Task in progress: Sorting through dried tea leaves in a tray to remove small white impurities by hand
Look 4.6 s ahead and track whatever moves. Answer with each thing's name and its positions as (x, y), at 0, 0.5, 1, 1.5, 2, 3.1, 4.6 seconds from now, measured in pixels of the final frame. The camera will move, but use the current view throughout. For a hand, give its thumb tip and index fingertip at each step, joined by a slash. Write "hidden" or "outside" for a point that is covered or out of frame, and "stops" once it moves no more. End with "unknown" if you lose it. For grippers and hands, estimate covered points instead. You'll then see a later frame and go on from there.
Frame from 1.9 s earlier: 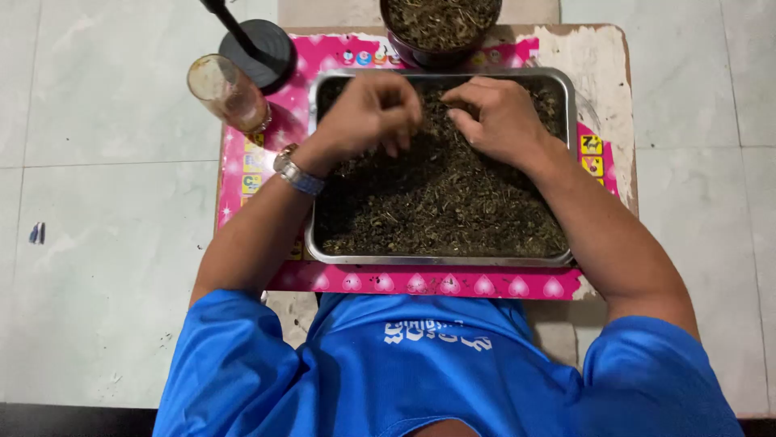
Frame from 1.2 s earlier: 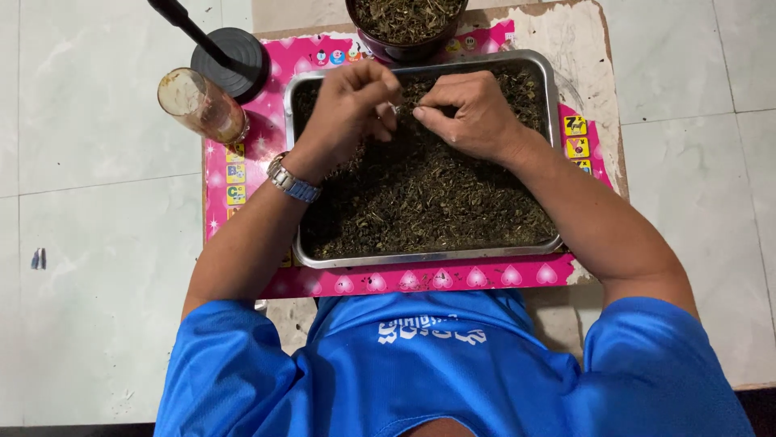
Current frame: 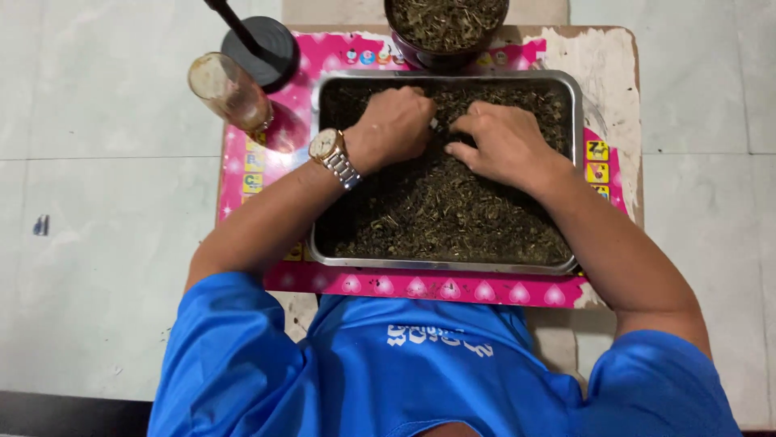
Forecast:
left hand: (417, 124)/(418, 123) (432, 134)/(439, 128) (439, 129)/(450, 122) (430, 129)/(437, 125) (418, 154)/(424, 152) (406, 196)/(394, 149) (390, 188)/(392, 181)
right hand: (455, 146)/(455, 131) (452, 139)/(450, 133) (451, 130)/(447, 124) (455, 130)/(453, 124) (452, 133)/(450, 129) (430, 189)/(447, 135) (441, 172)/(444, 164)

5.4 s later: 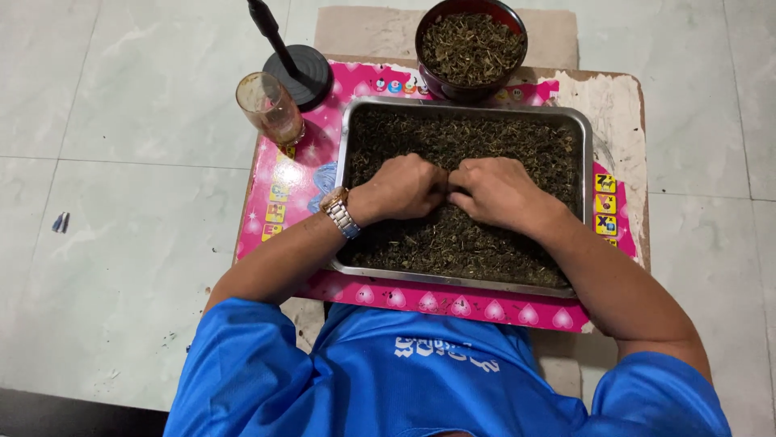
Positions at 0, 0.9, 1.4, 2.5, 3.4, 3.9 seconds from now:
left hand: (436, 196)/(435, 192) (437, 155)/(428, 154) (440, 193)/(443, 189) (441, 169)/(439, 164) (436, 153)/(436, 146) (427, 159)/(435, 156)
right hand: (454, 196)/(455, 189) (471, 148)/(466, 138) (466, 157)/(461, 148) (461, 167)/(468, 154) (469, 145)/(460, 147) (472, 152)/(465, 143)

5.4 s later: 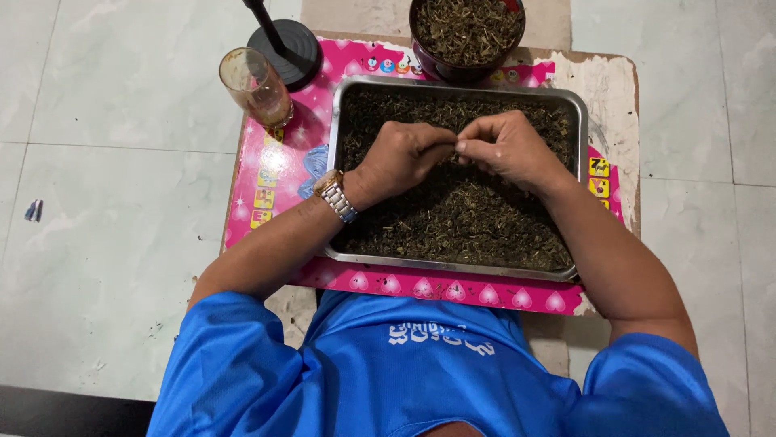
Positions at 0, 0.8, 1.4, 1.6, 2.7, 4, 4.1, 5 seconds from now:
left hand: (451, 148)/(460, 139) (421, 144)/(417, 139) (418, 145)/(418, 143) (420, 144)/(418, 126) (418, 134)/(418, 115) (419, 138)/(419, 124) (419, 138)/(419, 125) (422, 144)/(423, 131)
right hand: (457, 149)/(456, 149) (447, 119)/(440, 108) (449, 138)/(453, 137) (449, 141)/(452, 139) (475, 140)/(471, 133) (479, 16)/(490, 17) (490, 26)/(499, 23) (495, 119)/(503, 116)

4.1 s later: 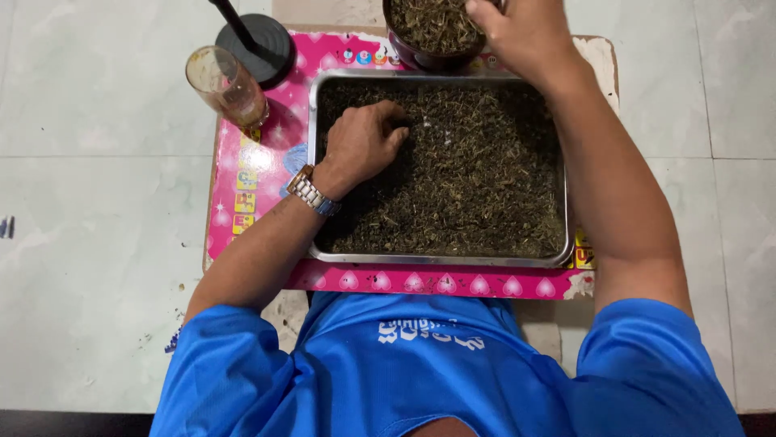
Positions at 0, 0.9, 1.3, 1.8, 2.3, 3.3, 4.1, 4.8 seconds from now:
left hand: (403, 131)/(403, 118) (407, 136)/(407, 123) (406, 136)/(406, 124) (403, 136)/(405, 125) (403, 136)/(406, 123) (419, 133)/(423, 128) (417, 158)/(410, 143) (419, 137)/(424, 130)
right hand: (470, 10)/(479, 8) (480, 107)/(487, 103) (459, 115)/(457, 107) (460, 117)/(472, 120) (453, 127)/(454, 124) (440, 126)/(434, 129) (464, 153)/(467, 134) (442, 126)/(432, 119)

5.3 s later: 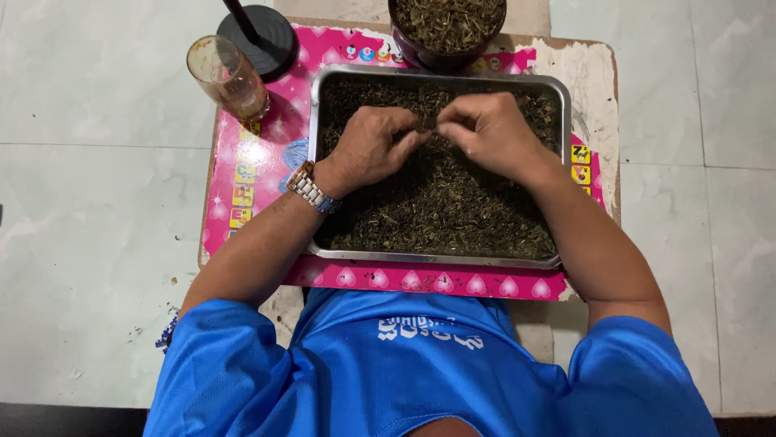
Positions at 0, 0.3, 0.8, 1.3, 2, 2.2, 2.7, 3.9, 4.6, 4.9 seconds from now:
left hand: (419, 133)/(418, 134) (415, 129)/(398, 140) (425, 129)/(426, 139) (424, 127)/(425, 139) (427, 135)/(427, 130) (419, 118)/(418, 110) (409, 105)/(409, 106) (405, 120)/(411, 118) (411, 125)/(407, 123) (429, 116)/(428, 115)
right hand: (441, 128)/(436, 125) (450, 124)/(449, 115) (432, 127)/(431, 119) (435, 123)/(426, 111) (431, 125)/(435, 126) (432, 124)/(438, 124) (459, 115)/(452, 101) (451, 105)/(449, 106) (443, 108)/(438, 98) (442, 112)/(435, 101)

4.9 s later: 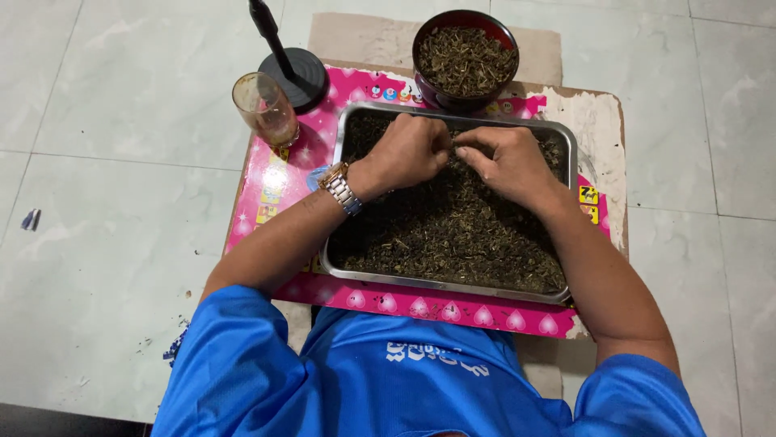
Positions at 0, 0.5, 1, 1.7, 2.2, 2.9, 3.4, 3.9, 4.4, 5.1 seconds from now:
small tea stem: (452, 144) (457, 154) (458, 158) (460, 167) (484, 61) hidden hidden hidden hidden hidden
left hand: (446, 152)/(446, 151) (454, 156)/(457, 152) (456, 161)/(459, 157) (457, 166)/(460, 162) (442, 143)/(439, 142) (430, 166)/(425, 151) (435, 162)/(433, 159) (443, 144)/(446, 139) (447, 182)/(452, 159) (418, 132)/(421, 132)
right hand: (459, 148)/(452, 139) (458, 154)/(456, 160) (458, 156)/(461, 172) (463, 172)/(460, 171) (487, 60)/(482, 56) (453, 165)/(456, 140) (463, 165)/(465, 166) (466, 153)/(455, 138) (459, 180)/(453, 160) (479, 153)/(476, 141)

